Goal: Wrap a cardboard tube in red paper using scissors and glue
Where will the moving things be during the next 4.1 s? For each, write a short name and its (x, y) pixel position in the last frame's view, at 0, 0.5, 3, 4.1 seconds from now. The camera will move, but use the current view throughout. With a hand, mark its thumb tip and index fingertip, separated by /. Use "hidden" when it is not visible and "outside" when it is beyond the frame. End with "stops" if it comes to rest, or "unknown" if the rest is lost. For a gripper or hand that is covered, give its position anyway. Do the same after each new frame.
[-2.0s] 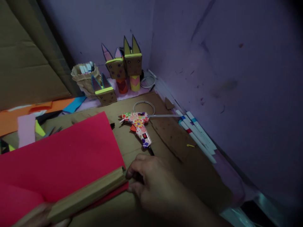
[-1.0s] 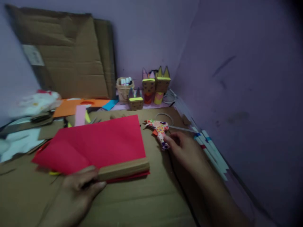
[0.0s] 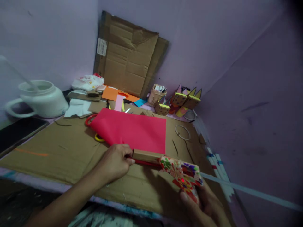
floral hot glue gun: (183, 173) (189, 180) (163, 171) (190, 144)
right hand: (183, 187)/(181, 172) (190, 195)/(186, 182) (163, 188)/(163, 174) (188, 153)/(187, 154)

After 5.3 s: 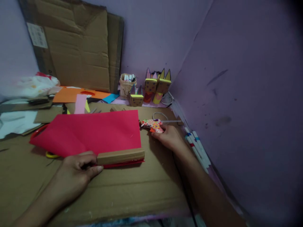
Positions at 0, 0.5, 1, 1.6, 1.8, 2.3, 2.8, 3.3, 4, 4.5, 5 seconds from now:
floral hot glue gun: (153, 125) (181, 159) (167, 166) (165, 163) (172, 162) (174, 157) (152, 118) (155, 122) stops
left hand: (101, 164)/(93, 174) (100, 164)/(96, 172) (100, 165)/(91, 174) (100, 166)/(90, 176) (100, 166)/(90, 176) (100, 165)/(90, 176) (100, 165)/(91, 174) (102, 163)/(96, 173) (101, 164)/(97, 172) (100, 165)/(98, 172) (101, 165)/(94, 174)
right hand: (151, 132)/(156, 132) (177, 173)/(173, 166) (169, 183)/(161, 172) (172, 182)/(161, 169) (175, 184)/(167, 172) (176, 175)/(170, 163) (153, 123)/(155, 124) (144, 169)/(145, 140) (140, 168)/(142, 142) (138, 166)/(143, 142) (140, 165)/(143, 142)

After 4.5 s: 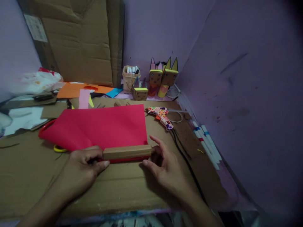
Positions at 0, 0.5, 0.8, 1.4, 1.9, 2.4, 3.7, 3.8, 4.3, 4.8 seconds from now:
left hand: (106, 159)/(105, 165) (107, 159)/(101, 168) (106, 159)/(102, 168) (106, 160)/(101, 168) (103, 161)/(103, 157) (101, 161)/(97, 164) (104, 156)/(102, 154) (104, 156)/(103, 158) (105, 157)/(102, 163) (105, 156)/(101, 163)

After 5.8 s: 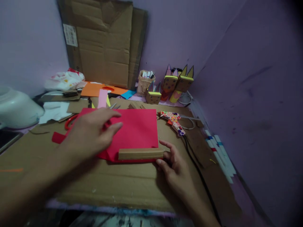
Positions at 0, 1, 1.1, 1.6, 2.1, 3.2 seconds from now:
red paper sheet: (123, 132) (116, 136) (115, 136) (110, 135) (108, 138) (106, 139)
left hand: (125, 120)/(127, 115) (148, 115)/(145, 116) (147, 114)/(146, 113) (109, 166)/(111, 166) (111, 172)/(117, 163) (138, 169)/(147, 159)

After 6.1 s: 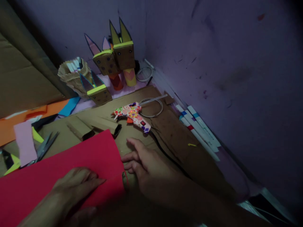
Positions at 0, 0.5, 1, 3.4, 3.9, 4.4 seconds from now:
red paper sheet: (59, 177) (47, 180) (11, 210) (60, 170) (59, 169) (24, 188)
right hand: (129, 168)/(124, 140) (122, 177)/(119, 138) (108, 200)/(92, 167) (118, 158)/(117, 133) (117, 156)/(118, 133) (95, 177)/(89, 155)

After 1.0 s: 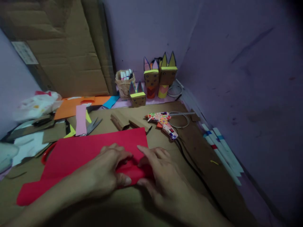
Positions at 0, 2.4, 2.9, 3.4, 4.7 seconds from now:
red paper sheet: (85, 158) (112, 144) (111, 143) (108, 144) (86, 160)
right hand: (142, 178)/(135, 149) (147, 151)/(149, 131) (147, 150)/(149, 131) (142, 155)/(137, 139) (119, 173)/(123, 149)

